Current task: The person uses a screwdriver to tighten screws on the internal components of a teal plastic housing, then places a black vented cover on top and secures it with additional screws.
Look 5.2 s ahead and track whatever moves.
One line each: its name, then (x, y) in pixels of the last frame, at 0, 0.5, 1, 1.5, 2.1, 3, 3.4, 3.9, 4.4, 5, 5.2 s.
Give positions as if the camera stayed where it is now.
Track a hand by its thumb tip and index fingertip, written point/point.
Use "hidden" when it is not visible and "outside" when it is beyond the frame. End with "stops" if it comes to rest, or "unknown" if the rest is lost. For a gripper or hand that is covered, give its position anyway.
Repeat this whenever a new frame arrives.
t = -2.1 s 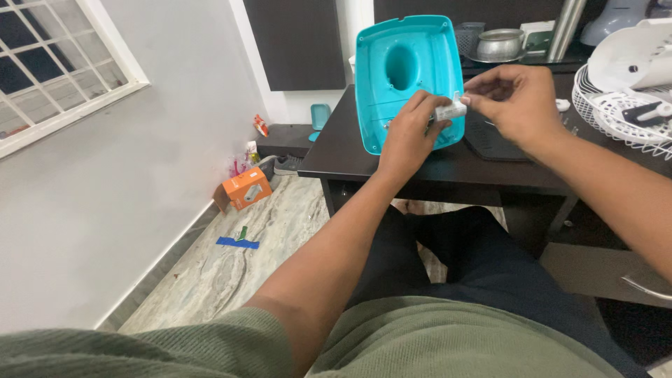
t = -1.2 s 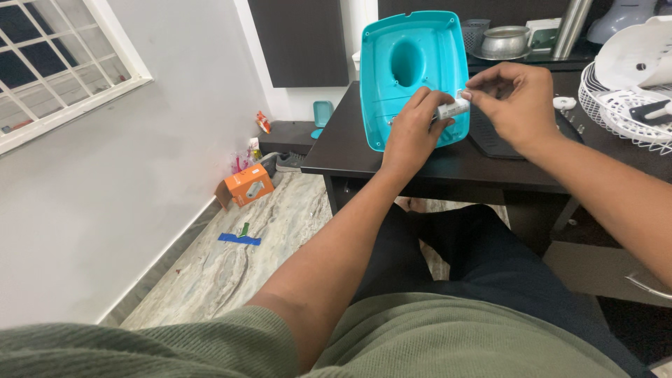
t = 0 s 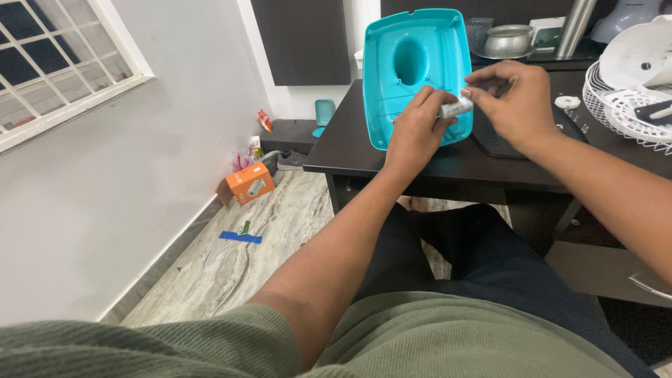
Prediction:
white cylindrical capacitor with wires: (456, 107) (450, 102) (446, 97) (433, 92) (438, 98) (422, 89) (418, 77) (418, 72) stops
left hand: (456, 120)/(453, 100) (452, 114)/(448, 95) (456, 104)/(439, 93) (388, 31)/(405, 2) (383, 36)/(408, 15) (430, 88)/(398, 64) (425, 94)/(392, 66) (420, 91)/(405, 63) (417, 88)/(402, 65) (414, 92)/(408, 63) (413, 93)/(405, 66)
right hand: (465, 92)/(467, 82) (460, 88)/(459, 78) (452, 78)/(448, 71) (439, 77)/(438, 70) (441, 80)/(441, 74) (432, 75)/(429, 74) (431, 70)/(430, 72) (437, 72)/(433, 73) (433, 71)/(431, 73) (435, 74)/(436, 69) (436, 73)/(431, 62)

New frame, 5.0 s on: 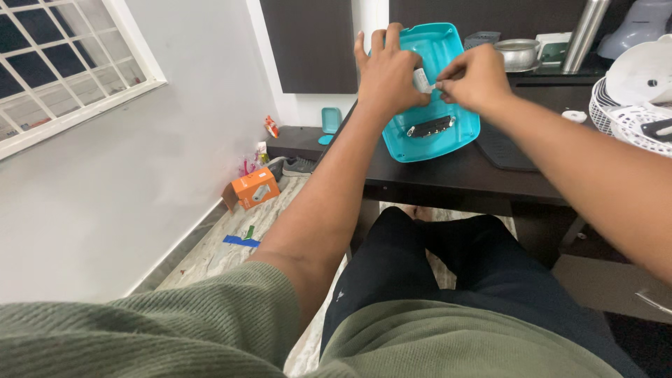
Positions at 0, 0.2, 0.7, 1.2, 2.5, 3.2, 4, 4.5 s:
yellow-handled screwdriver: hidden hidden (533, 146) (494, 80) (457, 72) (455, 70) (445, 80) (444, 77)
right hand: (442, 84)/(442, 80) (443, 83)/(438, 73) (530, 151)/(541, 140) (494, 85)/(496, 73) (458, 78)/(458, 68) (449, 81)/(464, 62) (452, 77)/(488, 78) (452, 77)/(479, 68)

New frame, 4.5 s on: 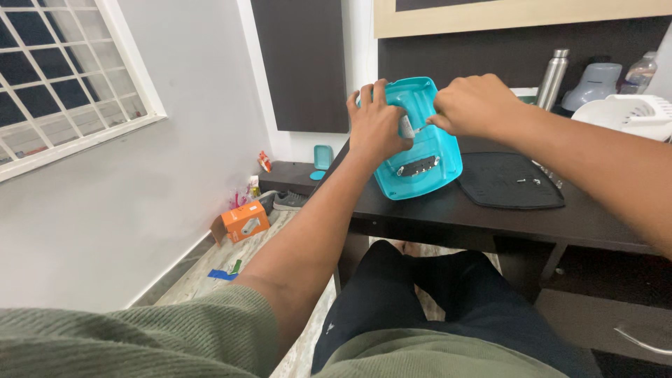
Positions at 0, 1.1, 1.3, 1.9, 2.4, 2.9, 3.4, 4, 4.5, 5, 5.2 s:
yellow-handled screwdriver: (428, 125) (430, 124) (440, 118) (437, 119) (438, 119) (428, 124) (426, 124) (428, 125) (432, 126) (443, 121) (434, 124)
left hand: (403, 147)/(404, 121) (401, 150)/(402, 118) (401, 149)/(401, 118) (399, 149)/(401, 116) (395, 144)/(401, 119) (390, 144)/(401, 119) (394, 143)/(403, 118) stops
right hand: (435, 125)/(458, 118) (433, 124)/(460, 128) (436, 129)/(439, 114) (431, 128)/(441, 119) (439, 127)/(438, 112) (432, 125)/(451, 124) (431, 123)/(449, 121) (433, 128)/(447, 119) (435, 132)/(442, 125) (442, 128)/(440, 118) (436, 130)/(437, 121)

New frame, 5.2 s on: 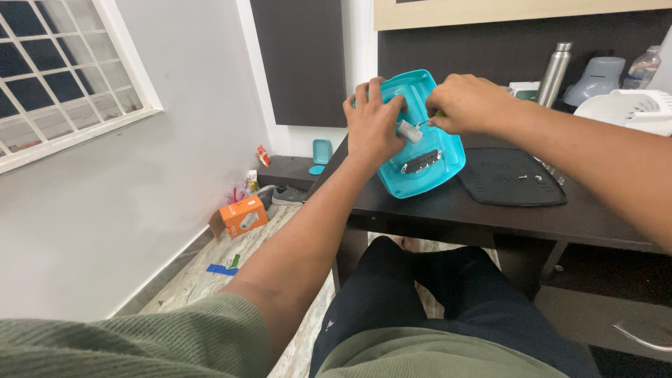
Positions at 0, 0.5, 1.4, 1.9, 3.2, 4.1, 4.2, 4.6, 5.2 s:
yellow-handled screwdriver: (432, 120) (425, 122) (428, 124) (427, 125) (424, 125) (426, 125) (427, 125) (447, 148) (453, 156)
left hand: (396, 138)/(401, 113) (395, 138)/(403, 114) (392, 138)/(400, 111) (398, 139)/(402, 112) (392, 137)/(403, 110) (392, 138)/(401, 111) (391, 139)/(401, 111) (408, 146)/(399, 106) (407, 140)/(399, 105)
right hand: (434, 126)/(435, 117) (431, 123)/(444, 124) (432, 131)/(436, 122) (432, 128)/(438, 122) (427, 123)/(439, 123) (429, 123)/(435, 127) (431, 123)/(436, 127) (449, 148)/(450, 154) (450, 156)/(452, 164)

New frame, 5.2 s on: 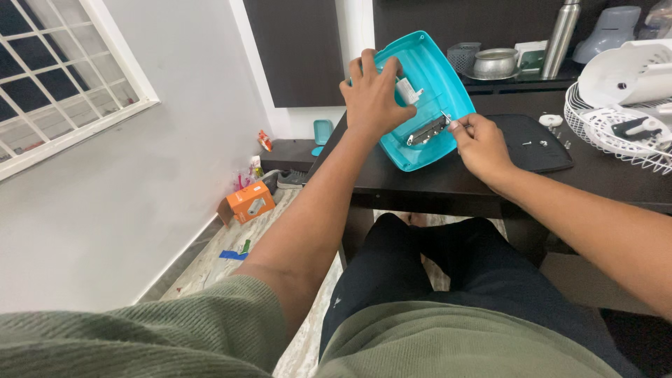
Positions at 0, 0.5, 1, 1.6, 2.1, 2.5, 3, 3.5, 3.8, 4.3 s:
yellow-handled screwdriver: (455, 125) (454, 123) (455, 115) (461, 85) (452, 93) (431, 96) (428, 96) (433, 96) (457, 117) (483, 132)
left hand: (406, 112)/(396, 74) (405, 115)/(394, 68) (408, 110)/(390, 80) (391, 115)/(392, 76) (403, 118)/(399, 78) (401, 116)/(403, 82) (402, 116)/(403, 86) (406, 116)/(401, 87) (415, 119)/(403, 82) (394, 122)/(353, 105)
right hand: (451, 125)/(454, 133) (453, 123)/(453, 131) (462, 122)/(461, 115) (452, 93)/(446, 82) (442, 102)/(442, 90) (431, 108)/(439, 96) (430, 97)/(442, 89) (435, 95)/(449, 92) (459, 114)/(458, 118) (475, 130)/(480, 126)

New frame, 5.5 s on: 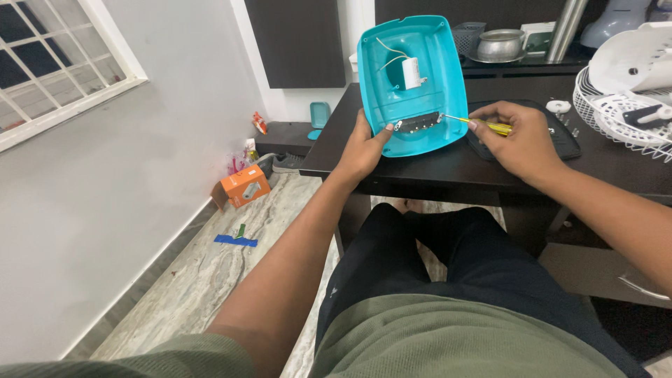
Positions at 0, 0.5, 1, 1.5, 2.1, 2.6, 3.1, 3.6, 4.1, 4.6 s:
yellow-handled screwdriver: (484, 125) (483, 125) (477, 125) (475, 118) (466, 118) (432, 125) (431, 128) (425, 131) (431, 129) (626, 104)
left hand: (391, 125)/(379, 110) (390, 125)/(378, 108) (387, 129)/(377, 104) (386, 135)/(374, 97) (387, 129)/(375, 107) (392, 128)/(375, 102) (393, 128)/(375, 103) (393, 128)/(374, 104) (391, 127)/(371, 104) (386, 117)/(378, 84)
right hand: (473, 126)/(473, 119) (472, 126)/(472, 120) (464, 130)/(467, 120) (461, 122)/(471, 121) (451, 121)/(458, 116) (421, 131)/(424, 125) (420, 133)/(421, 127) (417, 135)/(419, 134) (423, 130)/(425, 129) (624, 112)/(638, 93)

